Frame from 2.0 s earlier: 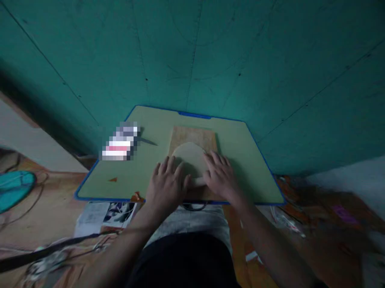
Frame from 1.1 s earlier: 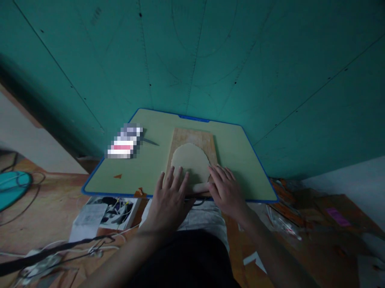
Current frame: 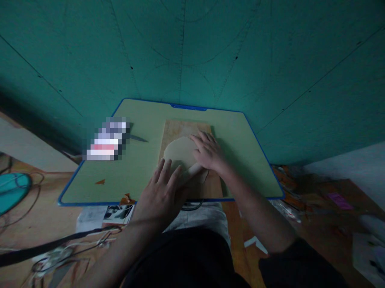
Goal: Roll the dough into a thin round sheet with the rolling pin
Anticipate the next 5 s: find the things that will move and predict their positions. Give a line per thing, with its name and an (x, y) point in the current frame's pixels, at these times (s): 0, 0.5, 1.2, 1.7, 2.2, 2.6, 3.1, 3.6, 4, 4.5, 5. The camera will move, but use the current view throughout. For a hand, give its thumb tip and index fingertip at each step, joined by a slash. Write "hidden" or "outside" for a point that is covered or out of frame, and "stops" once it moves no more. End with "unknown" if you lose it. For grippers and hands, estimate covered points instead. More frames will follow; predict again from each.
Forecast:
wooden rolling pin: (189, 174) (190, 173) (195, 181) (189, 177) (193, 178) (184, 162) (190, 177) (184, 158) (186, 166) (188, 166) (187, 156)
left hand: (184, 188)/(183, 168) (185, 185)/(182, 167) (191, 199)/(187, 173) (186, 187)/(179, 165) (189, 184)/(181, 163) (175, 138)/(170, 137) (177, 170)/(174, 158) (171, 132)/(169, 137) (176, 149)/(171, 145) (175, 153)/(171, 152) (174, 135)/(173, 138)
right hand: (194, 148)/(190, 136) (199, 152)/(193, 139) (206, 162)/(200, 150) (196, 154)/(191, 138) (203, 163)/(199, 149) (200, 144)/(195, 136) (203, 163)/(197, 148) (199, 140)/(198, 136) (200, 154)/(199, 139) (201, 154)/(198, 145) (201, 137)/(196, 136)

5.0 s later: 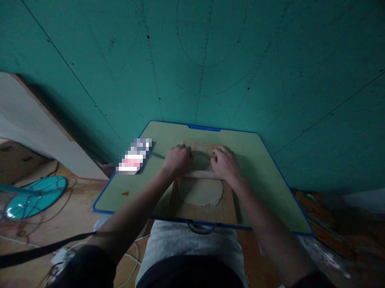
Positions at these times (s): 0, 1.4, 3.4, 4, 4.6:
wooden rolling pin: (202, 174) (200, 183) (202, 182) (199, 178) (255, 169)
left hand: (190, 154)/(189, 156) (238, 209)/(221, 181) (142, 235)/(153, 231) (168, 188)/(173, 183) (191, 202)/(190, 183)
right hand: (215, 156)/(211, 155) (161, 178)/(156, 165) (156, 202)/(140, 183) (205, 181)/(201, 168) (254, 181)/(247, 186)

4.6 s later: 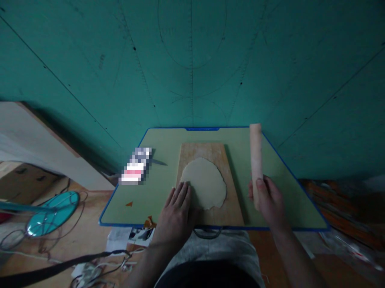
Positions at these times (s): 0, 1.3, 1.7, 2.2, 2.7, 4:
wooden rolling pin: (257, 166) (245, 168) (244, 167) (245, 167) (244, 167) (189, 202)
left hand: (195, 207)/(193, 188) (211, 217)/(199, 193) (200, 212)/(191, 190) (242, 261)/(247, 257) (207, 226)/(219, 230) (171, 218)/(172, 220)
right hand: (258, 179)/(251, 184) (248, 180)/(245, 186) (247, 180)/(245, 187) (248, 180)/(246, 188) (250, 181)/(247, 192) (180, 187)/(174, 181)

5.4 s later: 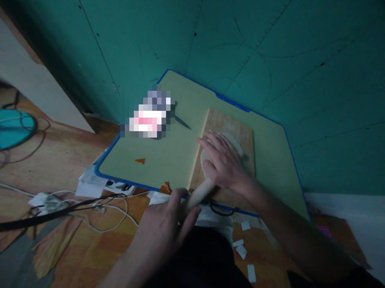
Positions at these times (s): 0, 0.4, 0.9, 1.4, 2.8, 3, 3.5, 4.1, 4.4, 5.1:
wooden rolling pin: (212, 182) (199, 168) (217, 198) (170, 150) (215, 169) (211, 163) (202, 152) (217, 168) (203, 154) (208, 158)
left hand: (194, 206)/(190, 200) (173, 195)/(168, 205) (200, 227)/(193, 230) (164, 197)/(155, 210) (183, 183)/(186, 178) (186, 179)/(187, 174) (182, 161)/(177, 164) (179, 158)/(175, 167) (180, 160)/(178, 165) (180, 161)/(174, 167)
right hand: (205, 160)/(196, 141) (179, 135)/(171, 125) (216, 177)/(205, 157) (237, 168)/(231, 153) (245, 163)/(236, 151) (220, 145)/(214, 134) (194, 129)/(190, 114) (216, 156)/(208, 141) (202, 137)/(196, 122) (205, 148)/(202, 136)

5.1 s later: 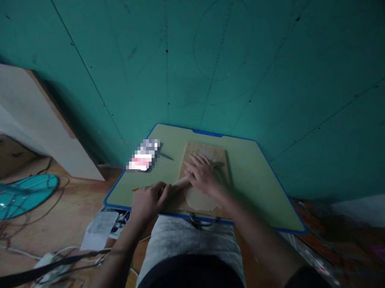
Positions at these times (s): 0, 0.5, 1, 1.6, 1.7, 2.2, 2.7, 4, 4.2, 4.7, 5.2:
wooden rolling pin: (190, 179) (196, 185) (205, 178) (204, 173) (205, 178) (200, 169) (205, 187) (201, 166) (202, 183) (201, 168) (202, 167)
left hand: (166, 185)/(164, 192) (175, 192)/(169, 195) (181, 190)/(173, 169) (184, 190)/(172, 165) (185, 190)/(172, 165) (184, 191)/(170, 165) (183, 192)/(175, 171) (174, 184)/(168, 165) (172, 184)/(166, 165) (174, 184)/(168, 166) (174, 183)/(169, 166)
right hand: (185, 172)/(183, 163) (208, 180)/(202, 173) (200, 160)/(200, 160) (201, 156)/(198, 155) (201, 165)/(199, 161) (198, 153)/(196, 151) (196, 192)/(197, 174) (195, 160)/(197, 151) (190, 193)/(187, 175) (190, 162)/(194, 150) (189, 163)/(194, 153)

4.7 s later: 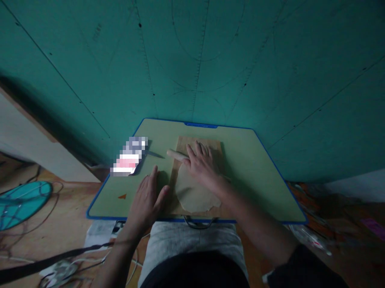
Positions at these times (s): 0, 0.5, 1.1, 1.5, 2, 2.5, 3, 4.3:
wooden rolling pin: (195, 165) (196, 164) (196, 164) (196, 165) (250, 165) (254, 178) (253, 178) (250, 180)
flat round dough sheet: (198, 187) (198, 187) (198, 187) (198, 187) (200, 184) (199, 188) (200, 185) (197, 175)
left hand: (166, 186)/(158, 166) (166, 185)/(159, 167) (173, 188)/(163, 170) (167, 185)/(162, 171) (190, 168)/(191, 165) (198, 159)/(191, 159) (195, 156)/(191, 159) (210, 193)/(211, 168)

